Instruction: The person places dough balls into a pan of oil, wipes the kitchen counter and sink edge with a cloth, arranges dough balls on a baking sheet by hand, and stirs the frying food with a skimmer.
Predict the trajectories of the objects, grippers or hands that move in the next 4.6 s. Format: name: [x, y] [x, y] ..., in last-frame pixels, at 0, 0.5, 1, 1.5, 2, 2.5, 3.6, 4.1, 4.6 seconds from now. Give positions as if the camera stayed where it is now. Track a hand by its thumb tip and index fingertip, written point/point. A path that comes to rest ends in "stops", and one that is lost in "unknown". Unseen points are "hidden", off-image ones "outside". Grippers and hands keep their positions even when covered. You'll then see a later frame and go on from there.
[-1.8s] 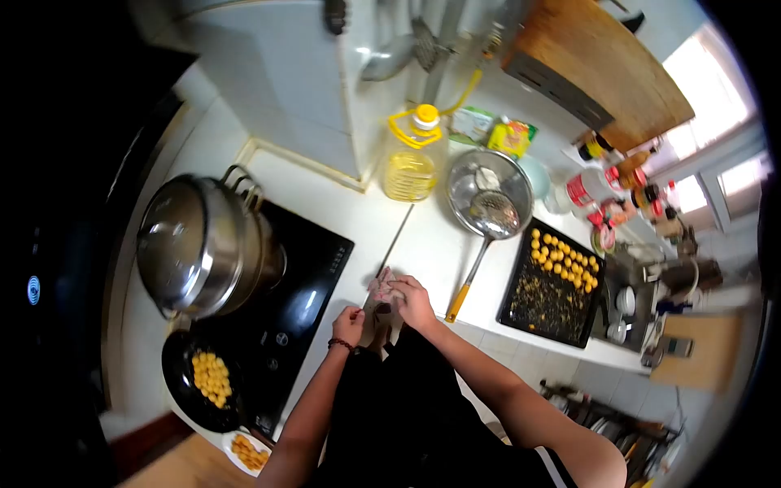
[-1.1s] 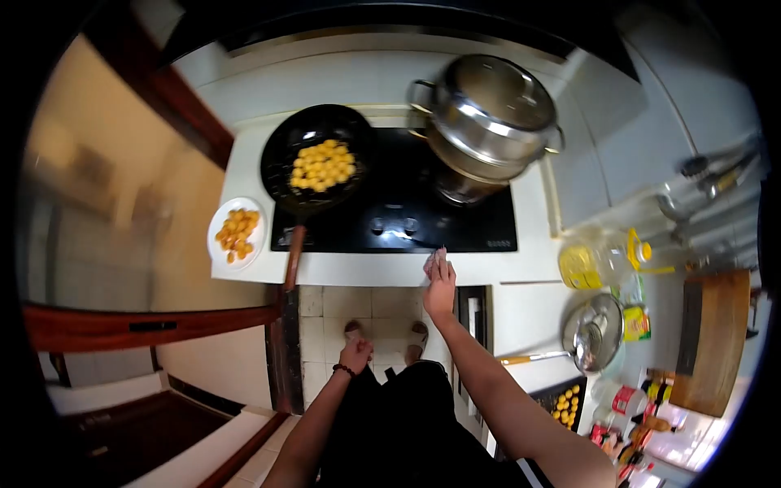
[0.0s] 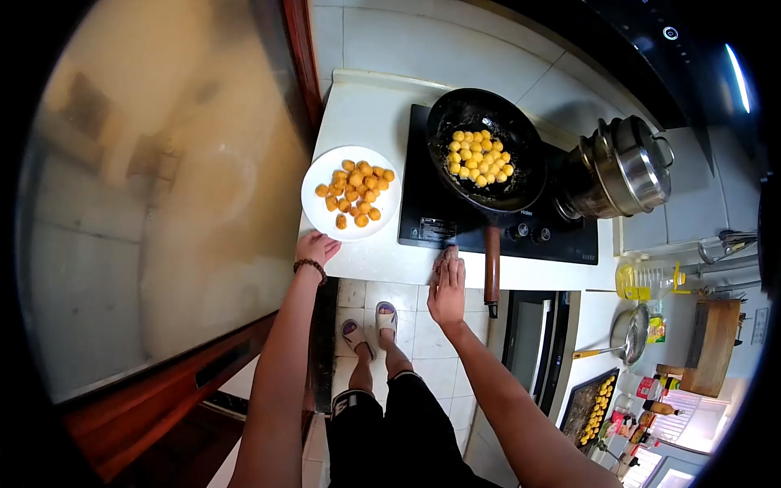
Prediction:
pink cleaning cloth: [445, 259] [343, 246] [496, 268] [495, 288] [554, 325] [596, 352] [601, 325] [550, 482] [541, 483]
white plate of fried dough balls: [351, 193] [359, 179] stops
left hand: [327, 231]/[328, 230] [320, 282]/[322, 281] [359, 341]/[360, 339] [424, 342]/[421, 343] [620, 330]/[619, 348] [617, 312]/[609, 329] [596, 330]/[601, 327] [550, 480]/[556, 479] [534, 486]/[542, 485]
right hand: [437, 282]/[447, 255] [340, 276]/[341, 253] [495, 284]/[493, 270] [497, 299]/[494, 285] [581, 357]/[583, 351] [594, 359]/[596, 349] [586, 400]/[590, 395] outside outside

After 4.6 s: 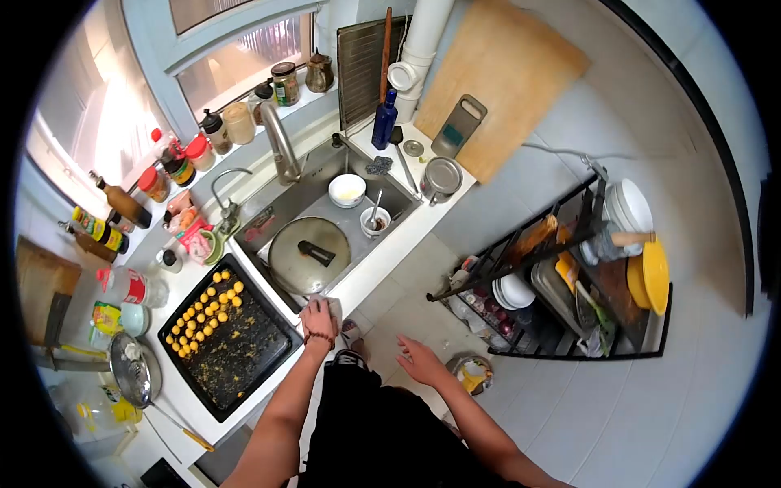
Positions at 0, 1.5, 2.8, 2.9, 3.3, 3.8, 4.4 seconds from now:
pink cleaning cloth: [325, 307] [388, 232] [262, 271] [237, 245] [257, 279] [259, 282] [239, 279]
left hand: [335, 317]/[326, 299] [345, 311]/[323, 295] [307, 352]/[303, 349] [303, 341]/[300, 338] [294, 323]/[291, 320] [274, 373]/[276, 371] [259, 394]/[262, 392]
right hand: [398, 354]/[399, 333] [391, 243]/[388, 226] [269, 272]/[257, 271] [241, 245]/[231, 241] [263, 288]/[251, 276] [259, 275]/[255, 274] [243, 277]/[235, 275]

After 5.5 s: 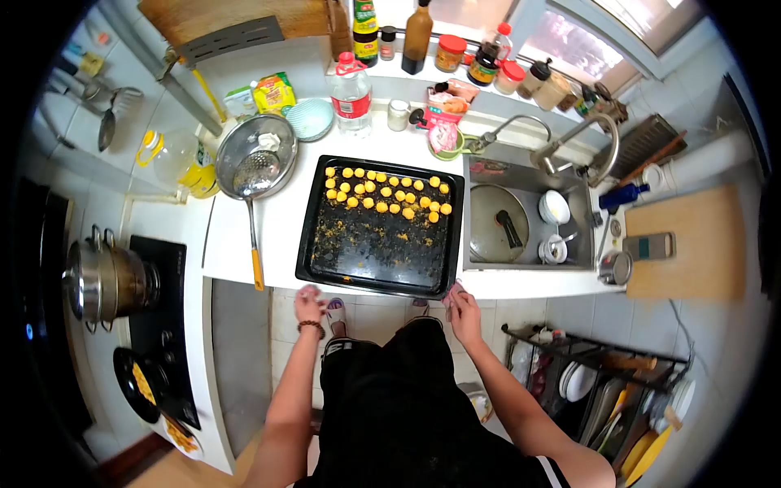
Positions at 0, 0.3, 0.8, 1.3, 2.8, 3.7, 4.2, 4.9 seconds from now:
pink cleaning cloth: [453, 294] [436, 310] [402, 301] [290, 221] [520, 282] [562, 281] [483, 183] [556, 285]
left hand: [312, 284]/[315, 283] [292, 274]/[292, 267] [308, 283]/[311, 277] [288, 303]/[292, 300] [493, 282]/[495, 276] [452, 272]/[453, 268] [457, 278]/[456, 266] [495, 299]/[498, 282]
right hand: [454, 301]/[451, 291] [440, 310]/[442, 299] [402, 303]/[405, 294] [293, 229]/[292, 219] [527, 291]/[524, 280] [565, 284]/[565, 272] [489, 192]/[478, 189] [558, 295]/[553, 285]

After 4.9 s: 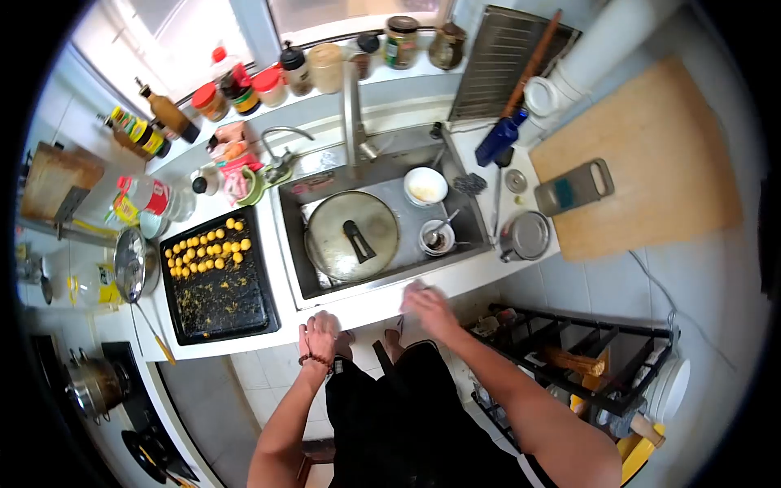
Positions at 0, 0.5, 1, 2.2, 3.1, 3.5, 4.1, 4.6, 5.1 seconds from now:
pink cleaning cloth: [412, 296] [410, 306] [414, 292] [435, 279] [408, 304] stops
small yellow-green food scrap: [519, 200] [519, 200] [519, 200] [519, 200] [522, 200] [519, 200] [536, 281] [448, 453] [448, 466]
left hand: [332, 334]/[330, 315] [395, 330]/[396, 319] [376, 347]/[370, 312] [361, 341]/[346, 310] [512, 200]/[507, 194] [517, 201]/[513, 196] [523, 283]/[532, 266] [446, 454]/[455, 448] [455, 459]/[462, 454]
right hand: [422, 306]/[407, 299] [422, 310]/[408, 307] [423, 298]/[413, 289] [433, 290]/[427, 276] [533, 202]/[533, 198] [526, 196]/[527, 196] [542, 287]/[551, 275] [450, 456]/[453, 453] [453, 470]/[457, 468]

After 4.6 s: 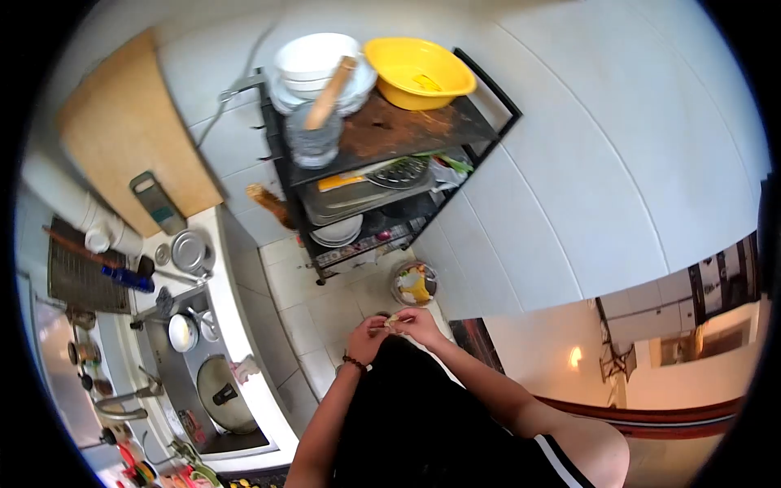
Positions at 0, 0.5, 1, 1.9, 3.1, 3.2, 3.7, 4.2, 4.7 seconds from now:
pink cleaning cloth: [245, 368] [245, 368] [245, 368] [236, 377] [259, 405] [255, 405] [175, 406] [184, 437] [186, 429]
small yellow-green food scrap: [390, 322] [445, 294] hidden hidden hidden hidden hidden hidden hidden
left hand: [387, 327]/[383, 316] [426, 294]/[422, 285] [373, 322]/[368, 321] [256, 388]/[245, 389] [273, 422]/[274, 429] [272, 429]/[272, 434] [241, 443]/[236, 447] [239, 444]/[238, 449] [223, 433]/[222, 437]
right hand: [391, 320]/[392, 316] [445, 290]/[450, 282] [412, 290]/[409, 289] [247, 382]/[227, 381] [254, 402]/[254, 414] [251, 411]/[255, 418] [168, 412]/[162, 410] [183, 439]/[180, 444] [178, 426]/[179, 433]

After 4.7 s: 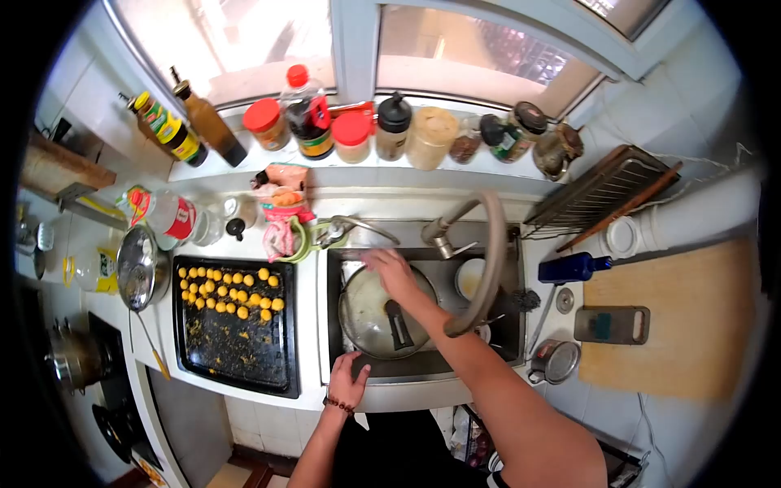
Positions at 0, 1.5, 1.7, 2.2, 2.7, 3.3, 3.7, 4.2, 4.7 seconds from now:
pink cleaning cloth: [369, 257] [365, 351] [341, 330] [328, 365] [476, 365] [371, 385] [385, 393] stops
left hand: [369, 365]/[359, 351] [364, 357]/[359, 349] [344, 367]/[341, 361] [335, 393]/[336, 391] [382, 382]/[382, 379] [361, 413]/[357, 410] [374, 392]/[372, 385] [294, 449]/[310, 444] outside/[217, 484]
right hand: [381, 263]/[370, 256] [373, 359]/[369, 341] [347, 331]/[338, 317] [341, 371]/[324, 370] [481, 372]/[467, 363] [385, 400]/[366, 397] [389, 390]/[388, 377] [325, 424]/[320, 425] [216, 475]/[225, 482]

